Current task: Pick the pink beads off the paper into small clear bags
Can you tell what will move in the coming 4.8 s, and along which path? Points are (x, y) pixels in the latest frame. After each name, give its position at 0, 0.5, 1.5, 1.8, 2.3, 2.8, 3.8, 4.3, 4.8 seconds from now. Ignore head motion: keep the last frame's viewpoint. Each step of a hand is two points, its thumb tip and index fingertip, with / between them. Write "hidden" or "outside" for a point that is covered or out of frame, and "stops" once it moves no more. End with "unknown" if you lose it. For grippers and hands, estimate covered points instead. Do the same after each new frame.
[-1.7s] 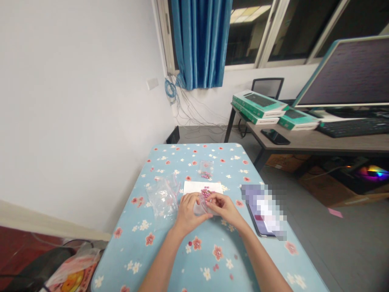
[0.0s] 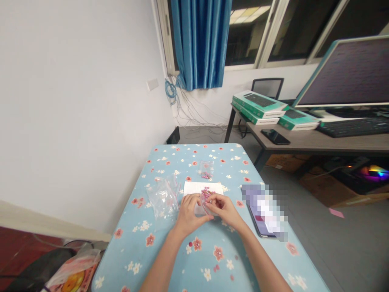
left hand: (212, 217)/(202, 207) (211, 216)/(201, 206) (210, 215)/(200, 205) (210, 214)/(199, 204) (210, 214)/(199, 204) (209, 213)/(199, 204) (194, 195)/(198, 201) (201, 198)/(200, 202) (203, 201)/(201, 205)
right hand: (206, 203)/(207, 204) (213, 200)/(211, 198) (214, 198)/(210, 201) (212, 197)/(210, 200) (213, 198)/(210, 200) (213, 197)/(212, 198) (208, 198)/(207, 198) (207, 199)/(210, 204) (204, 200)/(206, 205)

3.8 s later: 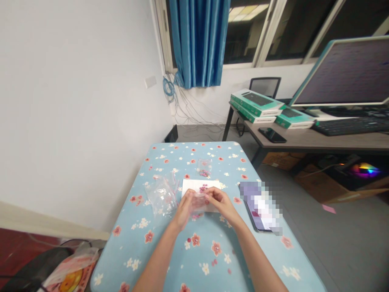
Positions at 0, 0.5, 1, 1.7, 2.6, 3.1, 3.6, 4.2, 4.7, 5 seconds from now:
small clear zip bag: (199, 205) (200, 206) (199, 208) (200, 208) (205, 209) (202, 213) (196, 206) (205, 165) stops
left hand: (193, 193)/(196, 198) (199, 195)/(198, 200) (201, 198)/(200, 202) (202, 200)/(201, 203) (200, 198)/(203, 202) (204, 203)/(203, 207) (189, 191)/(196, 192) (191, 191)/(191, 192) (193, 194)/(194, 195) (196, 196)/(197, 197)
right hand: (206, 195)/(205, 195) (206, 196)/(208, 201) (202, 197)/(205, 202) (203, 198)/(204, 203) (208, 198)/(211, 204) (205, 203)/(209, 209) (200, 212)/(202, 216) (207, 167)/(209, 169) (213, 168)/(217, 162) (222, 181)/(221, 180)

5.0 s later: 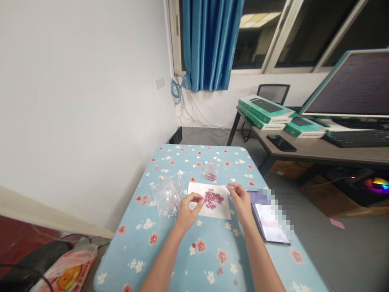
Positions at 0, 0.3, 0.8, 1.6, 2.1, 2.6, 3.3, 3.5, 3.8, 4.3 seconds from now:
small clear zip bag: hidden hidden hidden (176, 194) (200, 204) (203, 205) stops
left hand: (203, 200)/(203, 201) (201, 200)/(201, 201) (176, 199)/(173, 184) (178, 199)/(177, 184) (205, 209)/(205, 193) (208, 211)/(206, 194) stops
right hand: (229, 186)/(228, 185) (230, 190)/(229, 190) (226, 194)/(223, 192) (226, 201)/(223, 200) (225, 201)/(223, 201) (215, 201)/(213, 201) (224, 199)/(222, 198) (221, 202)/(223, 204) (220, 203)/(223, 206) (217, 200)/(217, 201)

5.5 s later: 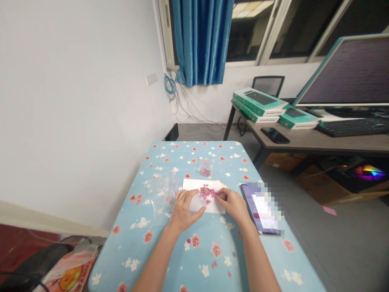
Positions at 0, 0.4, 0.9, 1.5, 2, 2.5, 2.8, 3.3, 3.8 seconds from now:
right hand: (218, 197)/(218, 197) (215, 194)/(215, 195) (204, 199)/(203, 200) (219, 195)/(217, 192) (218, 194)/(217, 195) (211, 194)/(210, 194) (204, 199)/(203, 198) (217, 195)/(217, 195) (211, 197)/(217, 201)

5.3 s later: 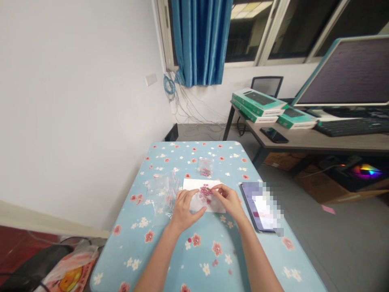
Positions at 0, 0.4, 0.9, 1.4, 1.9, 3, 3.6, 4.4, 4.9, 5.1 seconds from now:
left hand: (203, 206)/(200, 192) (203, 206)/(199, 192) (202, 205)/(198, 191) (203, 206)/(199, 192) (203, 206)/(199, 192) (192, 191)/(192, 195) (196, 194)/(193, 197) (199, 198)/(197, 199) stops
right hand: (213, 191)/(212, 192) (210, 188)/(212, 189) (208, 187)/(210, 189) (215, 186)/(215, 190) (205, 194)/(204, 195) (204, 193)/(207, 199) (204, 194)/(206, 200) (201, 197)/(202, 201) (202, 197)/(202, 201) (203, 197)/(204, 203)

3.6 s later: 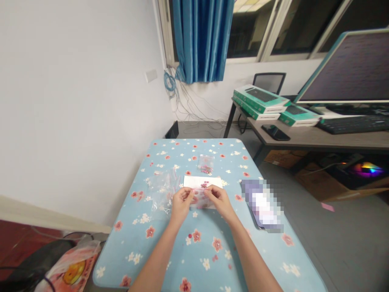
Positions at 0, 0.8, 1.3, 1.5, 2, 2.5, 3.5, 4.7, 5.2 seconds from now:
small clear zip bag: (199, 199) (200, 201) (199, 202) (198, 203) (191, 195) (197, 182) (206, 164) stops
left hand: (196, 191)/(194, 194) (199, 194)/(197, 195) (200, 195)/(198, 197) (199, 195)/(197, 198) (188, 187)/(185, 184) (191, 188)/(190, 187) (190, 194)/(189, 190) (190, 192)/(188, 177) (195, 196)/(195, 182)
right hand: (204, 190)/(206, 196) (201, 193)/(202, 198) (203, 194)/(202, 197) (203, 194)/(205, 199) (199, 196)/(201, 200) unknown

